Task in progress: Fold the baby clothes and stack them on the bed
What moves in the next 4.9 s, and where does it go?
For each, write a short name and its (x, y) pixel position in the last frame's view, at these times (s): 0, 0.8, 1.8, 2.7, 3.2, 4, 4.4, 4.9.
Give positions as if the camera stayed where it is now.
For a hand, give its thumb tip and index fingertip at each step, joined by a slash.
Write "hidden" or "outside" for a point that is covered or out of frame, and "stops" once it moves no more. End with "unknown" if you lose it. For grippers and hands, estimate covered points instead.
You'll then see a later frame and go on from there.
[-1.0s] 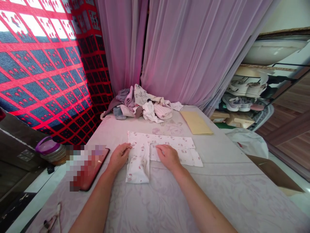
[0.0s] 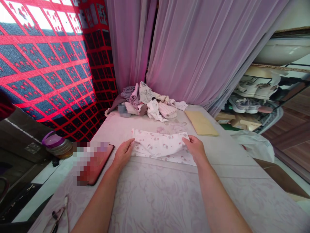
left hand: (133, 145)/(134, 140) (137, 147)/(138, 141) (155, 144)/(155, 137) (157, 147)/(156, 139) unknown
right hand: (182, 138)/(182, 138) (188, 139)/(187, 140) (188, 138)/(188, 134) (172, 144)/(172, 137) (187, 138)/(186, 137) (184, 134)/(183, 137) (187, 136)/(188, 135) (175, 144)/(176, 137)

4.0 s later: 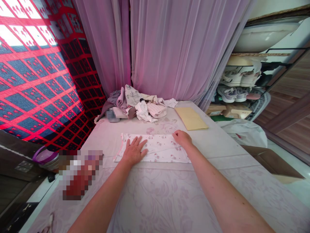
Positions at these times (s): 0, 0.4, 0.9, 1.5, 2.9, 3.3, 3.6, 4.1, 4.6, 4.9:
right hand: (173, 133)/(174, 135) (177, 134)/(178, 132) (165, 143)/(167, 136) (167, 143)/(169, 136) (167, 143)/(169, 136) (167, 144)/(169, 136) (167, 144)/(168, 136) (169, 143)/(169, 137) (163, 145)/(160, 139) (163, 145)/(160, 139)

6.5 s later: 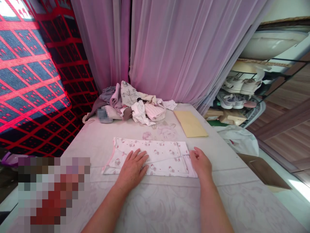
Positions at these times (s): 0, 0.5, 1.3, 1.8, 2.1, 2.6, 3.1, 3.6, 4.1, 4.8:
white patterned baby shirt with pink collar: (151, 157) (149, 157) (150, 157) (142, 156) (142, 155) (141, 153) (130, 155) stops
left hand: (146, 166)/(149, 157) (146, 165)/(149, 156) (151, 166)/(153, 155) (159, 144)/(163, 144) (164, 146)/(160, 142) (135, 145)/(135, 140) (119, 150)/(121, 143) (116, 146)/(115, 139) (117, 148)/(112, 148) (118, 152)/(114, 151)
right hand: (191, 151)/(193, 147) (184, 152)/(186, 157) (181, 152)/(180, 148) (166, 149)/(164, 144) (170, 146)/(164, 146) (170, 147)/(167, 147) (146, 160)/(146, 147) (137, 168)/(137, 154) (139, 167)/(139, 154) (140, 165)/(139, 155)

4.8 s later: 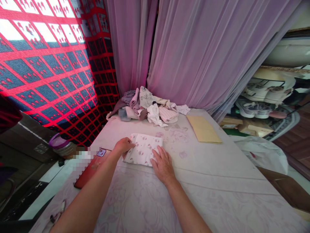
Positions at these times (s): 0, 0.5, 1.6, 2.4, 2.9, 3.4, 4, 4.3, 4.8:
left hand: (134, 145)/(131, 145) (135, 145)/(131, 146) (135, 146)/(136, 143) (134, 144)/(135, 138) (137, 144)/(136, 141) (133, 140)/(132, 141) (146, 144)/(144, 137) stops
right hand: (153, 159)/(152, 150) (153, 159)/(152, 150) (153, 159)/(152, 150) (153, 159)/(152, 150) (153, 159)/(152, 150) (153, 159)/(154, 150) (149, 148)/(150, 140) (147, 148)/(149, 141) (157, 145)/(158, 143)

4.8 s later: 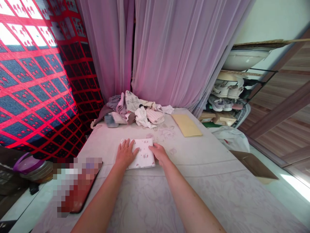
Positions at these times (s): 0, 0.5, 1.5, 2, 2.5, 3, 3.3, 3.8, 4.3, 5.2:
white patterned baby shirt with pink collar: (139, 153) (147, 140) (154, 154) (155, 154) (153, 155) (153, 154) stops
left hand: (138, 148)/(133, 141) (133, 147)/(131, 140) (147, 159)/(143, 150) (147, 155)/(143, 147) (151, 145)/(146, 138) (150, 149)/(147, 142) (149, 157)/(147, 149) (144, 167)/(144, 160) (143, 166)/(143, 162) (139, 165)/(140, 166)
right hand: (148, 147)/(149, 145) (153, 133)/(152, 128) (165, 155)/(166, 151) (167, 157)/(166, 151) (154, 146)/(157, 139) (155, 151)/(155, 143) (153, 159)/(153, 150) (154, 172)/(152, 163) (153, 170)/(150, 160) (156, 169)/(151, 161)

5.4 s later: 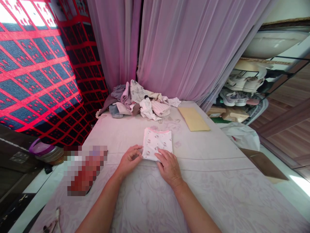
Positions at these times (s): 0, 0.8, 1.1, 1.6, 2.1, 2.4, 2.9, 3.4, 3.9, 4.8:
left hand: (142, 156)/(141, 159) (138, 157)/(143, 150) (139, 159)/(145, 155) (144, 159)/(144, 154) (145, 159)/(144, 156) stops
right hand: (159, 161)/(154, 154) (160, 163)/(154, 155) (160, 163)/(154, 155) (157, 162)/(154, 156) (148, 141)/(145, 137) (145, 140)/(143, 134) (152, 151)/(150, 146) stops

